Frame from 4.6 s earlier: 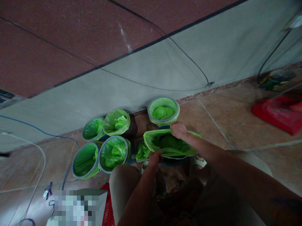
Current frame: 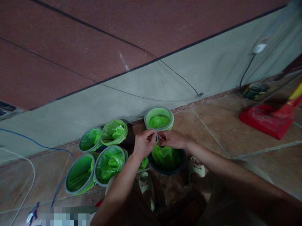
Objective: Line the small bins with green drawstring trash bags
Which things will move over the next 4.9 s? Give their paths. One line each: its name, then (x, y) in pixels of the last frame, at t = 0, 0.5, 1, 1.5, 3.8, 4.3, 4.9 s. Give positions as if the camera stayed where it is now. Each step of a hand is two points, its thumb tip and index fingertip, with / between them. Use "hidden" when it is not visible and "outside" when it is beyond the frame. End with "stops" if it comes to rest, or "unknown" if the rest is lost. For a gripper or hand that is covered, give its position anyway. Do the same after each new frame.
left hand: (155, 135)/(158, 135) (162, 143)/(164, 139) (152, 135)/(154, 138) (156, 137)/(159, 139) (163, 144)/(166, 140) (158, 142)/(160, 142) (155, 141)/(156, 143)
right hand: (156, 143)/(155, 141) (155, 127)/(158, 131) (172, 138)/(173, 135) (164, 138)/(170, 143) unknown

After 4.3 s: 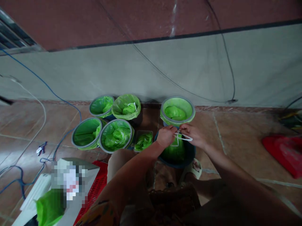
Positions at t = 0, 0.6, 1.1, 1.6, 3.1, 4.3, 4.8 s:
left hand: (175, 133)/(176, 134) (171, 131)/(170, 133) (174, 135)/(176, 136) (174, 130)/(172, 135) (181, 131)/(178, 131) (173, 129)/(171, 134) (171, 131)/(171, 127)
right hand: (179, 131)/(179, 133) (201, 129)/(199, 129) (178, 130)/(181, 132) (180, 127)/(184, 130) (181, 133)/(176, 131) (175, 134)/(171, 137) (176, 135)/(177, 135)

